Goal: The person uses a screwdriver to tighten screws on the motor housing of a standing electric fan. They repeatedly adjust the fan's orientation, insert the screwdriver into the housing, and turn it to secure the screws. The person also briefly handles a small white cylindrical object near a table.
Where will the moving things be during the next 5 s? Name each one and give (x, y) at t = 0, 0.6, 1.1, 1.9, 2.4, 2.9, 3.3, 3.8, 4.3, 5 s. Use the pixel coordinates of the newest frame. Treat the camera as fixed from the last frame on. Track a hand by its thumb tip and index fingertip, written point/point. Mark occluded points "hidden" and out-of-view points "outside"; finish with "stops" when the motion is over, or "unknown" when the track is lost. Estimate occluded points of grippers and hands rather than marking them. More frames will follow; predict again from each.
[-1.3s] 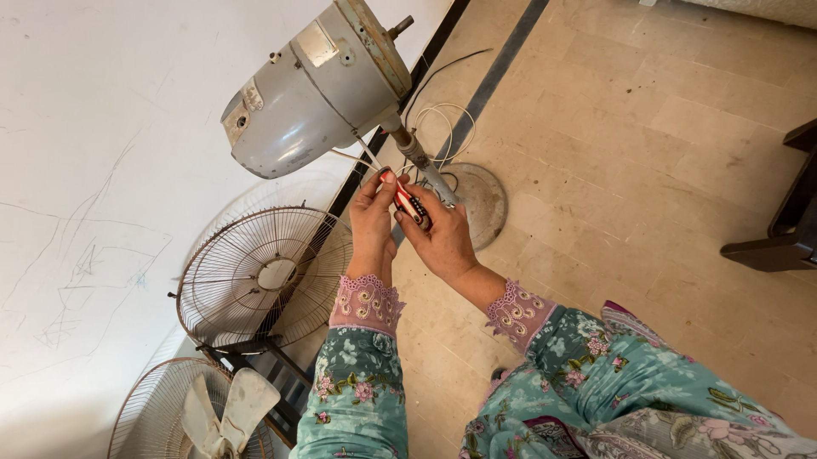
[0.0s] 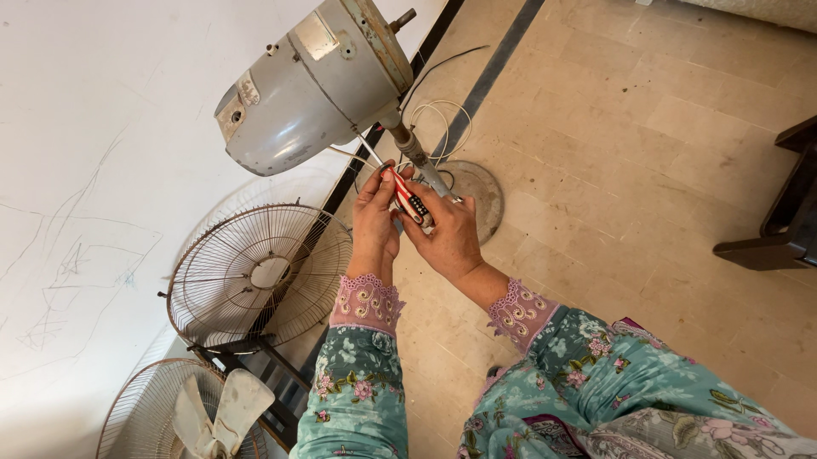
gray standing fan motor housing: (315, 85) (315, 85) (323, 98) (324, 91) (324, 91) (324, 91) (324, 91) (324, 91) (327, 86) (337, 86)
left hand: (386, 173)/(395, 164) (388, 172)/(393, 167) (401, 178)/(407, 171) (401, 182)/(398, 170) (400, 183)/(398, 171) (400, 182)/(397, 170) (401, 179)/(397, 172) (401, 179)/(397, 171) (401, 176)/(396, 169) (408, 179)/(403, 173)

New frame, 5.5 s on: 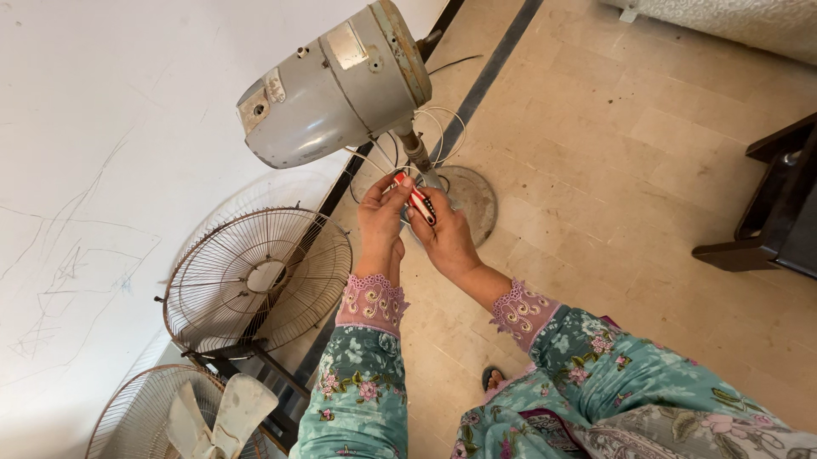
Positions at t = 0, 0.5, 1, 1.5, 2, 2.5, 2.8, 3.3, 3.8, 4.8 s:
screwdriver with stars-and-stripes handle: (408, 189) (396, 221) (350, 309) (301, 424) outside outside outside outside outside outside
gray standing fan motor housing: (336, 88) (372, 116) stops
left hand: (408, 182)/(399, 176) (391, 217)/(369, 197) (356, 313)/(341, 287) (316, 419)/(297, 396) outside outside outside outside outside outside
right hand: (412, 212)/(418, 194) (401, 245)/(404, 221) (337, 335)/(332, 306) outside/(270, 435) outside outside outside outside outside outside

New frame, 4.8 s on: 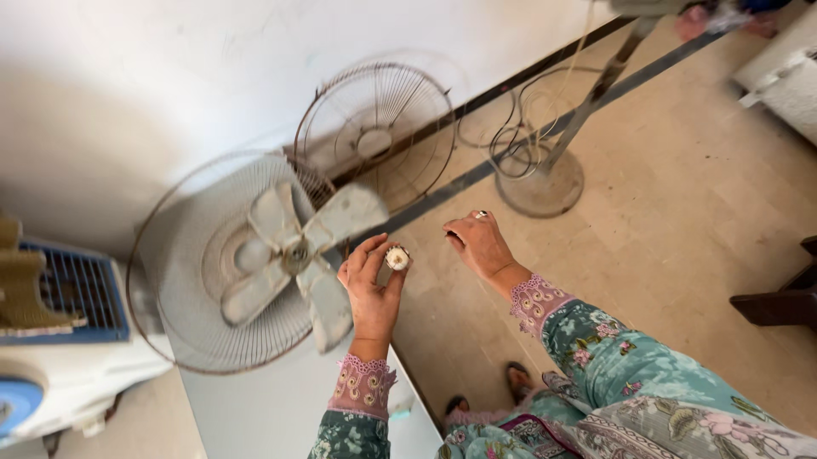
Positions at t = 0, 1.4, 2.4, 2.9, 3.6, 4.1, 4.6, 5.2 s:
screwdriver with stars-and-stripes handle: (397, 258) (656, 9) (757, 132) (678, 113) (779, 126) (667, 42) outside outside
gray standing fan motor housing: (648, 5) (597, 35) (603, 109) (605, 104) (638, 67) (609, 43) (605, 1) outside
small dark screw: (448, 235) hidden hidden hidden hidden hidden hidden outside
left hand: (406, 266)/(395, 244) (664, 25)/outside (764, 157)/(762, 128) (683, 140)/(678, 122) (775, 146)/(771, 120) (679, 59)/(672, 36) outside outside
right hand: (449, 239)/(447, 231) outside outside outside outside outside outside outside

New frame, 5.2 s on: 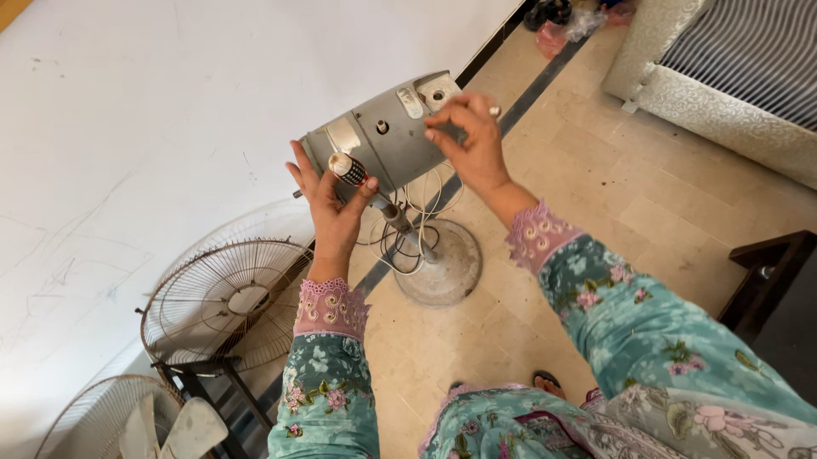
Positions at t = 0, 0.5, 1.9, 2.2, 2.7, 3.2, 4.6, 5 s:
screwdriver with stars-and-stripes handle: (356, 176) (346, 175) (330, 117) (332, 117) (331, 121) (338, 126) (356, 144) (366, 154)
gray standing fan motor housing: (380, 139) (380, 127) (406, 88) (410, 87) (412, 89) (414, 90) (414, 98) (410, 107)
small dark screw: (426, 125) (397, 186) (389, 156) (390, 156) (390, 155) (390, 155) (392, 164) (395, 170)
left hand: (376, 182)/(357, 166) (368, 181)/(347, 166) (357, 129)/(339, 111) (359, 130)/(339, 116) (359, 131)/(338, 113) (362, 138)/(344, 121) (381, 157)/(364, 137) (388, 167)/(373, 143)
right hand: (430, 137)/(434, 125) (397, 187)/(397, 179) (387, 163)/(393, 155) (390, 162)/(396, 154) (388, 161)/(396, 157) (389, 161)/(397, 158) (396, 163)/(394, 173) (392, 172)/(394, 170)

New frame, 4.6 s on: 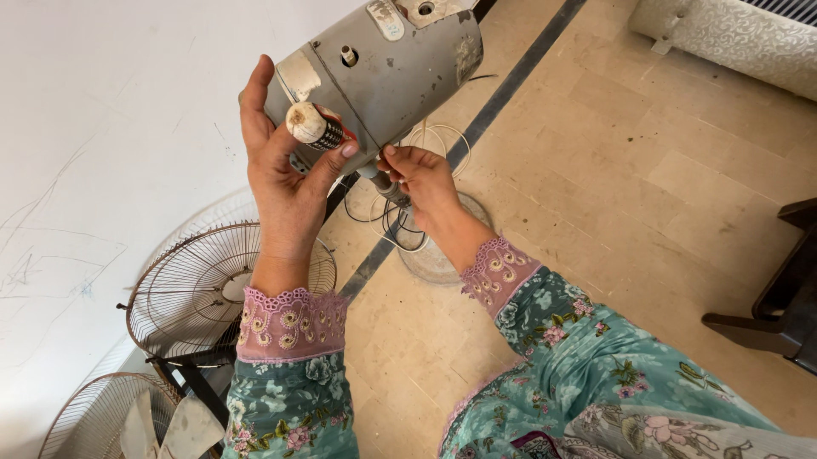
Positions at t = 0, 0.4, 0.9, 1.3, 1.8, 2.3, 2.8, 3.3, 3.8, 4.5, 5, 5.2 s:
screwdriver with stars-and-stripes handle: (332, 135) (346, 145) (354, 143) (361, 143) (363, 144) (368, 143) (374, 147) (389, 174) (411, 198) (413, 204) stops
gray standing fan motor housing: (371, 80) (372, 92) (381, 91) (383, 91) (381, 95) (383, 95) (385, 95) (344, 107) stops
small dark screw: (382, 152) (384, 158) (392, 157) (396, 155) (395, 156) (394, 155) (398, 157) (403, 153) (369, 153) stops
left hand: (362, 147)/(339, 126) (372, 157)/(352, 132) (379, 155)/(361, 128) (385, 156)/(365, 128) (386, 155)/(367, 130) (392, 156)/(371, 132) (397, 160)/(375, 134) (397, 185)/(388, 161) (413, 205)/(416, 192) (409, 187)/(398, 192) stops
right hand: (388, 149)/(387, 161) (384, 159)/(387, 157) (400, 155)/(392, 160) (403, 156)/(394, 165) (401, 159)/(405, 161) (399, 163)/(400, 162) (403, 157)/(403, 161) (414, 158)/(410, 176) (428, 222)/(424, 207) (418, 235)/(424, 205) (417, 232)/(419, 209) (418, 230)/(418, 209)

